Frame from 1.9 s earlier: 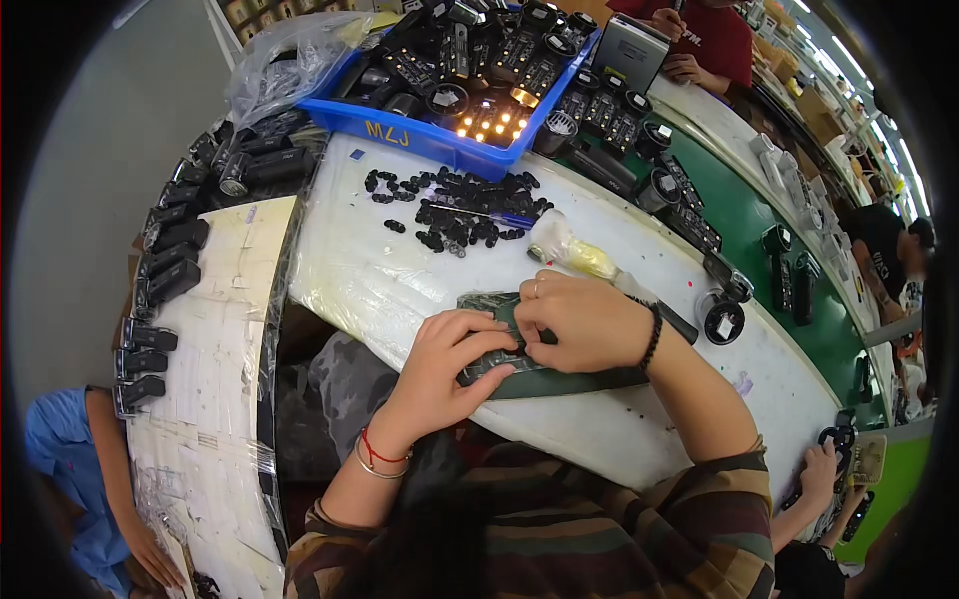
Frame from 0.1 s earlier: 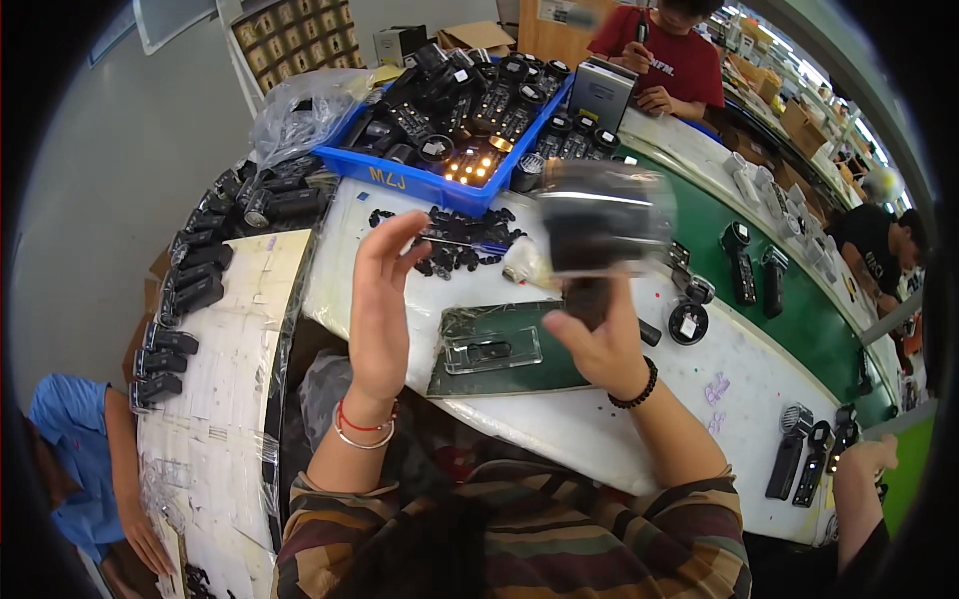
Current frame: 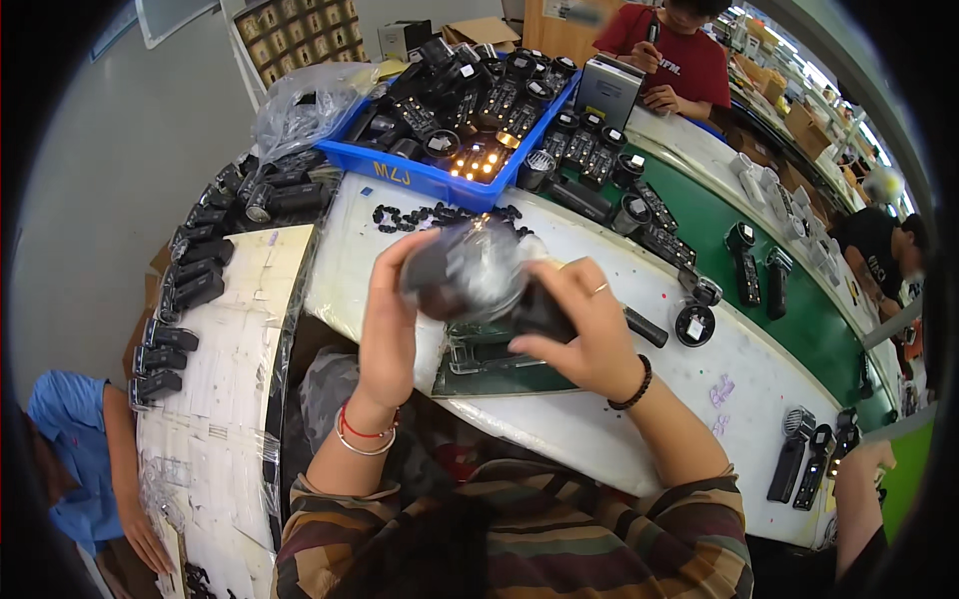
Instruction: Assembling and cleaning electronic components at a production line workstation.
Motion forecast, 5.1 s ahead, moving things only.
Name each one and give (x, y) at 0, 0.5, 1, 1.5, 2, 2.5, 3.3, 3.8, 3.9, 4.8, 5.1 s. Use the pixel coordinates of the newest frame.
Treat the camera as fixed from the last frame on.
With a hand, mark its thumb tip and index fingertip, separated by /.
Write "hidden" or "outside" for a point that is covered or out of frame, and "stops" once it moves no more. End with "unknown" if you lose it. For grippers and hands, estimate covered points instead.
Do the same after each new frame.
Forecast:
black handheld fan: (502, 288) (466, 337) (463, 336) (473, 339) (475, 332) (466, 323) (449, 339) (458, 329) (451, 331) (475, 334) (492, 340)
hammer with padded head: (626, 316) (626, 316) (626, 316) (626, 316) (590, 284) (596, 396) (575, 365) (561, 378) (574, 376) (613, 346) (611, 321)
left hand: (381, 279)/(423, 231) (411, 320)/(433, 314) (412, 324)/(431, 321) (457, 318)/(459, 315) (455, 317)/(459, 314) (457, 313)/(456, 316) (409, 309)/(436, 310) (412, 308)/(427, 292) (410, 308)/(427, 295) (410, 309)/(427, 302) (445, 311)/(454, 297)
right hand: (512, 347)/(527, 266) (493, 378)/(474, 321) (491, 381)/(470, 327) (483, 380)/(469, 323) (617, 315)/(617, 288) (624, 430)/(619, 401) (597, 392)/(590, 365) (589, 405)/(582, 371) (599, 404)/(594, 370) (633, 372)/(635, 346) (523, 385)/(527, 320)

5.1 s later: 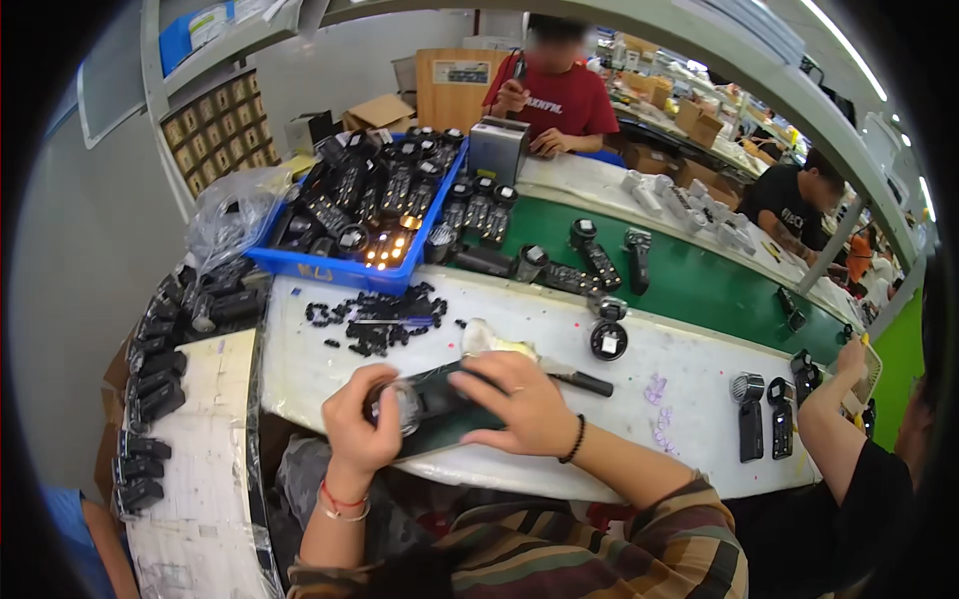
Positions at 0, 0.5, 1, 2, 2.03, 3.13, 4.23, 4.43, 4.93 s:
black handheld fan: (424, 400) (415, 357) (412, 356) (215, 321) stops
clear plastic fan cover: outside outside outside outside outside outside (455, 413) (451, 411) (447, 417)
small black button strip: hidden hidden hidden hidden hidden hidden (413, 333) (415, 336) (454, 408)
left hand: (385, 386)/(389, 373) (450, 409)/(416, 346) (442, 405)/(417, 346) (222, 344)/(207, 335) (220, 345)/(208, 335) (252, 594)/(229, 575) (455, 440)/(449, 401) (451, 441)/(440, 394) (447, 441)/(435, 397)
right hand: (468, 434)/(455, 379) (433, 369)/(417, 357) (436, 360)/(410, 361) (438, 358)/(419, 372) (440, 355)/(421, 369) (428, 393)/(413, 371) (421, 336)/(411, 331) (428, 340)/(415, 330) (465, 409)/(463, 400)

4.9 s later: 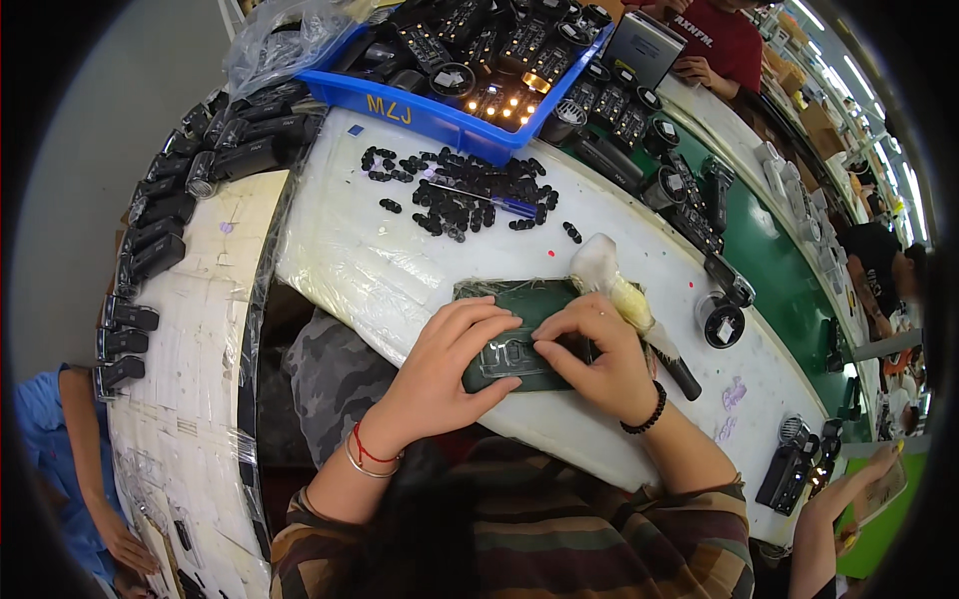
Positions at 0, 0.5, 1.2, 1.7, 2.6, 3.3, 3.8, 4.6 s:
black handheld fan: (468, 93) (468, 93) (443, 94) (570, 290) (505, 326) (521, 329) (520, 330) (511, 326)
hammer with padded head: (641, 317) (641, 317) (641, 317) (641, 317) (641, 317) (669, 342) (642, 397) (605, 391)
clear plastic fan cover: (524, 355) (531, 357) (523, 340) (559, 362) hidden hidden hidden hidden
left hand: (511, 381)/(517, 322) (511, 381)/(515, 333) (453, 103)/(442, 62) (463, 213)/(529, 187) (478, 289)/(488, 289) (481, 293)/(486, 286) (494, 293)/(492, 289) (480, 299)/(485, 292)
right hand: (546, 348)/(548, 336) (554, 367)/(556, 346) (535, 372)/(539, 319) (561, 344)/(636, 243) (510, 369)/(510, 301) (676, 369)/(677, 344) (661, 421)/(639, 421) (624, 408)/(613, 420)

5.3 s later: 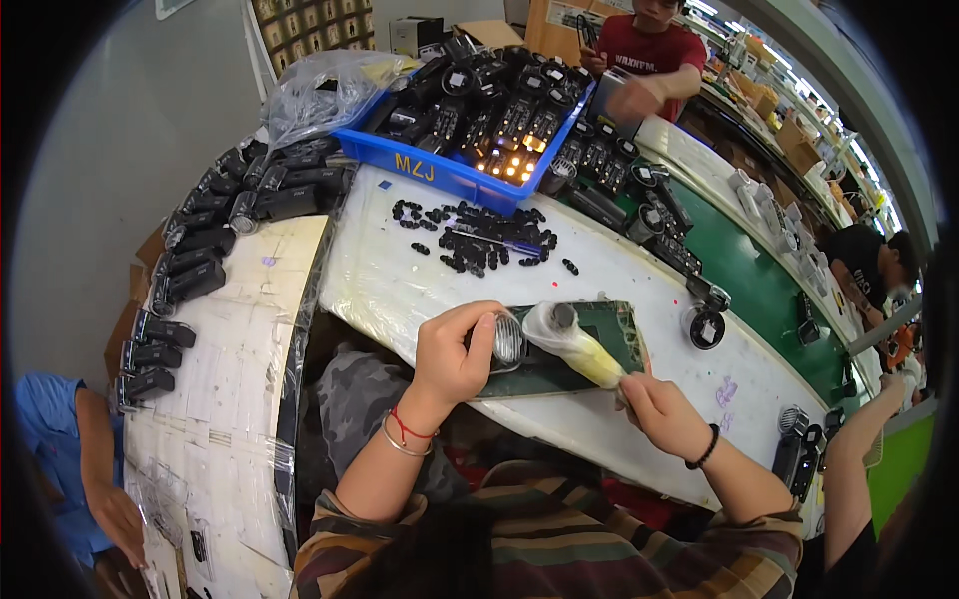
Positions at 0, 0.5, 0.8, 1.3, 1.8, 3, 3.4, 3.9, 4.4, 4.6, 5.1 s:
black handheld fan: (524, 338) (531, 345) (530, 340) (498, 330) (536, 290) (248, 233) (268, 220) stops
hammer with padded head: (608, 371) (658, 386) (657, 322) (644, 294) stops
clear plastic fan cover: hidden (212, 555) (212, 555) (212, 555) (212, 555) (212, 555) (212, 509) (228, 409) (393, 243) (454, 271) (537, 354)
clear plastic fan cover: (198, 545) (198, 545) (198, 545) (198, 545) (198, 545) (198, 545) (200, 496) (219, 402) (387, 244) (385, 255) (385, 255)
small black button strip: hidden hidden hidden hidden hidden hidden hidden hidden hidden (532, 247) (547, 349)
left hand: (490, 313)/(501, 308) (496, 309)/(502, 309) (498, 311)/(499, 308) (409, 296)/(464, 279) (546, 350)/(516, 270) (280, 230)/(233, 238) (230, 500)/(196, 466) (237, 398)/(218, 374) (382, 245)/(367, 224) (433, 277)/(419, 246) (530, 371)/(532, 335)
right hand: (631, 376)/(622, 403) (668, 395)/(653, 420) (666, 343)/(665, 345) (521, 361)/(532, 305) (550, 314)/(526, 298) (530, 344)/(517, 342) (537, 342)/(526, 348) (545, 284)/(543, 284) (509, 264)/(507, 256) (540, 249)/(541, 242) (565, 360)/(558, 343)

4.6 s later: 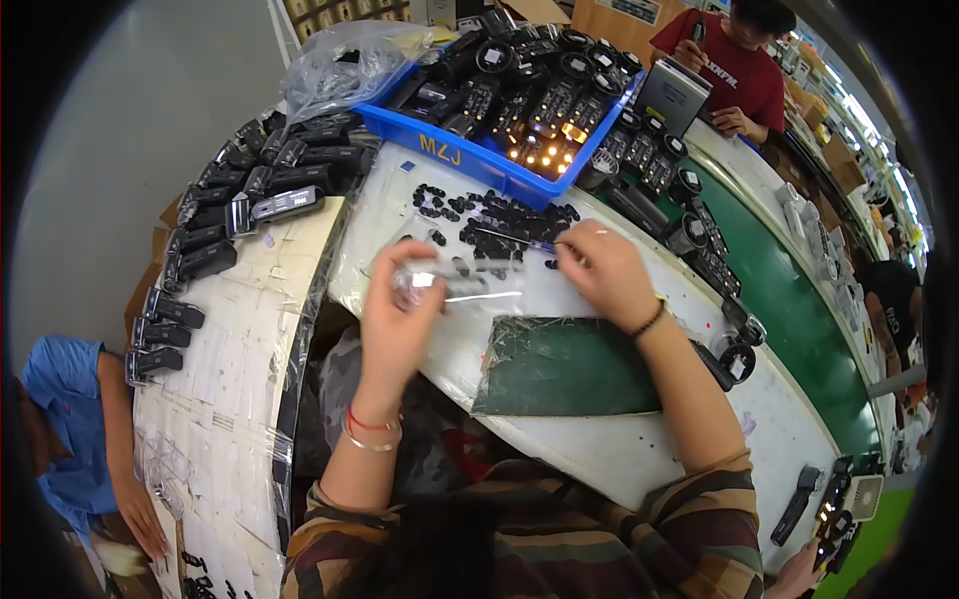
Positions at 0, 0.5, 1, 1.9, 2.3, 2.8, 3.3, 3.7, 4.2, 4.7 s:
black handheld fan: hidden hidden hidden (548, 86) (510, 66) (577, 319) (526, 379) (512, 375) (503, 356) (504, 363)
clear plastic fan cover: (462, 283) (545, 378) (534, 381) (527, 378) (525, 376) hidden hidden hidden (506, 403) (506, 403)
small black button strip: (554, 255) (558, 371) (543, 376) hidden hidden hidden hidden hidden hidden hidden
left hand: (442, 283)/(428, 248) (537, 392)/(543, 355) (535, 398)/(536, 369) (564, 104)/(534, 77) (538, 85)/(507, 77) (568, 381)/(569, 298) (492, 340)/(507, 335) (484, 338)/(495, 337) (470, 313)/(489, 323) (475, 318)/(495, 326)
right hand: (563, 258)/(565, 250) (576, 384)/(569, 368) (565, 401)/(558, 377) (547, 407)/(541, 386) (535, 401)/(538, 383) (565, 392)/(602, 304) (540, 409)/(530, 349) (526, 406)/(518, 351) (519, 401)/(510, 337) (519, 404)/(516, 338)

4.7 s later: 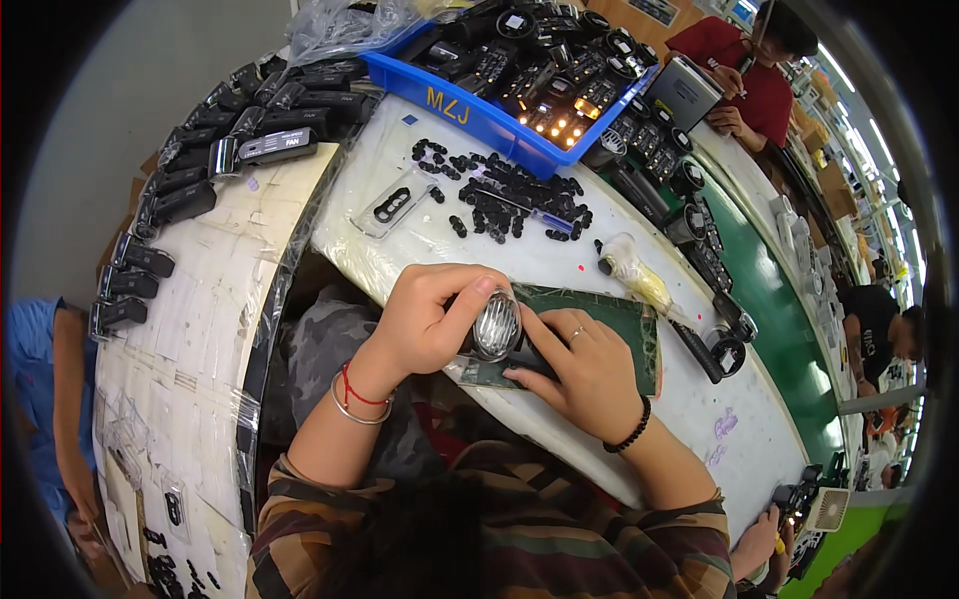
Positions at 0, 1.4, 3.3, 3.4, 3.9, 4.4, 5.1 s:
black handheld fan: (506, 329) (528, 332) (527, 334) (521, 337) (507, 338) (520, 339) (528, 325)
hammer with padded head: (662, 302) (664, 376) (630, 403) (637, 392) (600, 416) (647, 399) (662, 300)
left hand: (485, 276)/(501, 289) (486, 265)/(502, 279) (483, 271)/(491, 280) (480, 271)/(489, 281) (479, 281)/(488, 282) (478, 282)/(487, 285) (486, 313)/(505, 283)
right hand: (515, 376)/(521, 305) (661, 413)/(678, 382) (642, 442)/(653, 411) (638, 433)/(648, 399) (613, 450)/(624, 415) (644, 434)/(658, 405) (551, 362)/(560, 301)

